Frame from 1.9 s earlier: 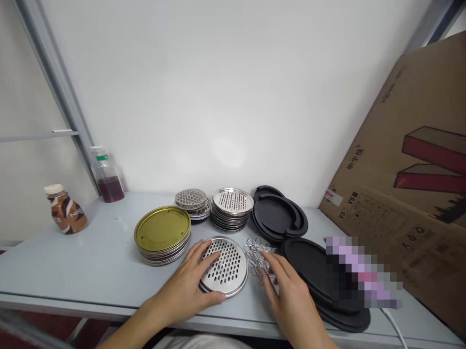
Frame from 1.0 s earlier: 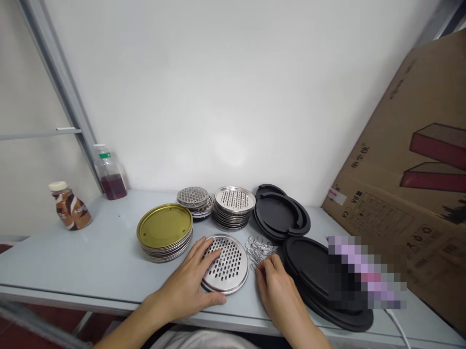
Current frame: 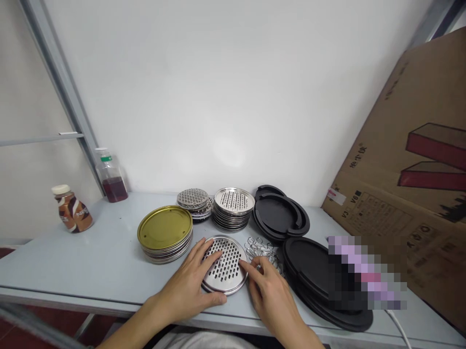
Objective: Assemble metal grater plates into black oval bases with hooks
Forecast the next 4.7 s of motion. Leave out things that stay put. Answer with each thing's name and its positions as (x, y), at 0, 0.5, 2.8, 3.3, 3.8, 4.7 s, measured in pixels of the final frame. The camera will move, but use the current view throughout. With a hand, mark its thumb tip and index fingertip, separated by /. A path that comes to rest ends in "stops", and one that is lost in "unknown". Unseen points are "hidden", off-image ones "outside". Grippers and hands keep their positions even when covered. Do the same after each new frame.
perforated metal grater plate: (224, 265) (224, 265) (224, 265) (218, 267) (211, 269) (217, 257)
black plastic base with orange sticker: (321, 272) (321, 272) (253, 264) (219, 268) (246, 260) (281, 291)
left hand: (220, 301)/(221, 252) (220, 301)/(222, 252) (236, 293)/(246, 288) (188, 276)/(197, 276) (218, 305)/(217, 254) (214, 283)/(211, 249)

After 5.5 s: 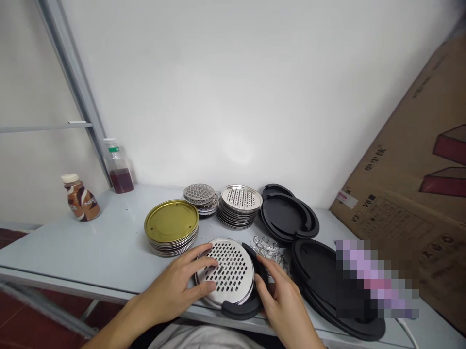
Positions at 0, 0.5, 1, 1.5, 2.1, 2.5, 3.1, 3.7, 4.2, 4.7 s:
perforated metal grater plate: (225, 272) (222, 272) (230, 276) (228, 275) (225, 264) (228, 258) hidden hidden hidden hidden
black plastic base with orange sticker: (248, 297) (247, 298) (243, 311) (236, 312) (228, 295) (231, 284) (224, 255) (225, 261) (227, 267) (228, 267)
left hand: (215, 284)/(220, 263) (224, 286)/(229, 259) (233, 296)/(233, 255) (212, 319)/(220, 249) (218, 303)/(220, 254) (226, 305)/(227, 255) (203, 241)/(205, 235) (209, 255)/(201, 266) (212, 270)/(194, 282) (225, 270)/(230, 251)
right hand: (261, 274)/(255, 257) (260, 277)/(253, 258) (259, 275)/(253, 257) (256, 274)/(257, 262) (259, 270)/(253, 258) (262, 269)/(256, 250) (247, 280)/(250, 248) (253, 276)/(245, 259) (250, 273)/(247, 255) (249, 274)/(245, 262)

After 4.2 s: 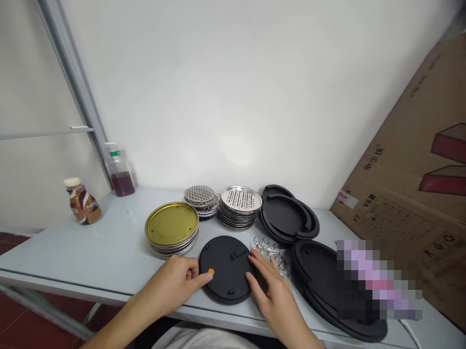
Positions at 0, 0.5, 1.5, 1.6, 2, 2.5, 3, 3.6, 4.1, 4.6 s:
left hand: (212, 271)/(195, 284) (225, 271)/(230, 252) (225, 307)/(226, 254) (224, 307)/(225, 254) (227, 306)/(225, 255) (223, 284)/(222, 250) (224, 282)/(222, 249) (245, 290)/(251, 271) (262, 284)/(265, 268) (272, 301)/(263, 282)
right hand: (251, 274)/(247, 256) (250, 276)/(246, 263) (248, 276)/(249, 253) (248, 276)/(251, 252) (253, 272)/(251, 251) (272, 270)/(266, 254) (272, 275)/(264, 271) (277, 274)/(267, 278) (275, 267)/(268, 266) (278, 265)/(270, 259)

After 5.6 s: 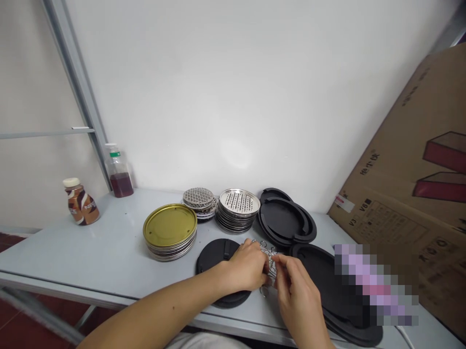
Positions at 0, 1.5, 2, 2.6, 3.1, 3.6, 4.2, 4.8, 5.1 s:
small metal hook: (271, 257) (271, 264) (273, 264) (228, 240) (231, 246) (229, 247) (237, 242) stops
left hand: (270, 278)/(266, 274) (266, 278)/(264, 271) (267, 271)/(270, 274) (229, 245)/(231, 239) (229, 248)/(232, 245) (228, 248)/(230, 249) (224, 247)/(224, 246) (224, 243)/(229, 243) (226, 244)/(233, 237)
right hand: (278, 266)/(272, 263) (276, 270)/(272, 263) (278, 270)/(276, 263) (237, 243)/(231, 244) (237, 253)/(228, 244) (237, 257)/(229, 239) (242, 249)/(233, 242) stops

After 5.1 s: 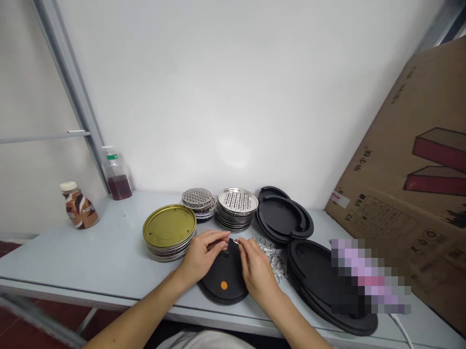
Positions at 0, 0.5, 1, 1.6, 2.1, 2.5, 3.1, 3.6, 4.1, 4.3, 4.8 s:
left hand: (226, 243)/(233, 235) (232, 251)/(236, 242) (231, 249)/(237, 239) (230, 248)/(237, 239) (231, 248)/(238, 238) (227, 243)/(232, 234) (225, 240)/(233, 235) (228, 247)/(233, 246) (225, 243)/(230, 242) (227, 236)/(232, 235) (228, 236)/(236, 237)
right hand: (243, 247)/(234, 244) (240, 250)/(230, 248) (237, 251)/(228, 252) (237, 250)/(231, 258) (236, 250)/(230, 258) (237, 249)/(230, 255) (237, 247)/(230, 249) (235, 251)/(230, 249) (238, 248)/(231, 246) (235, 242)/(229, 239) (234, 240)/(231, 238)

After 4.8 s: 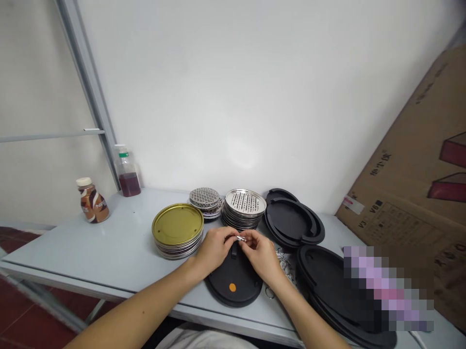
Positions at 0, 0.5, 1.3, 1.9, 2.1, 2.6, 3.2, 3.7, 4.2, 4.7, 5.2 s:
black plastic base with orange sticker: (234, 272) (232, 286) (233, 296) stops
small metal hook: (241, 238) (235, 246) (234, 253) (234, 252) (234, 252) (233, 252) (234, 253) (237, 255) stops
left hand: (235, 237)/(243, 238) (233, 245)/(241, 245) (227, 251)/(236, 251) (228, 253)/(236, 253) (227, 254)/(238, 253) (226, 254)/(235, 255) (228, 254)/(236, 257) (230, 254)/(241, 259) stops
right hand: (241, 241)/(239, 239) (242, 248)/(237, 249) (242, 255)/(236, 257) (245, 257)/(233, 258) (244, 255)/(232, 260) (244, 257)/(232, 256) (245, 260)/(234, 262) (246, 261)/(239, 267) (247, 261)/(241, 265) (248, 261)/(239, 259) (248, 259)/(242, 261)

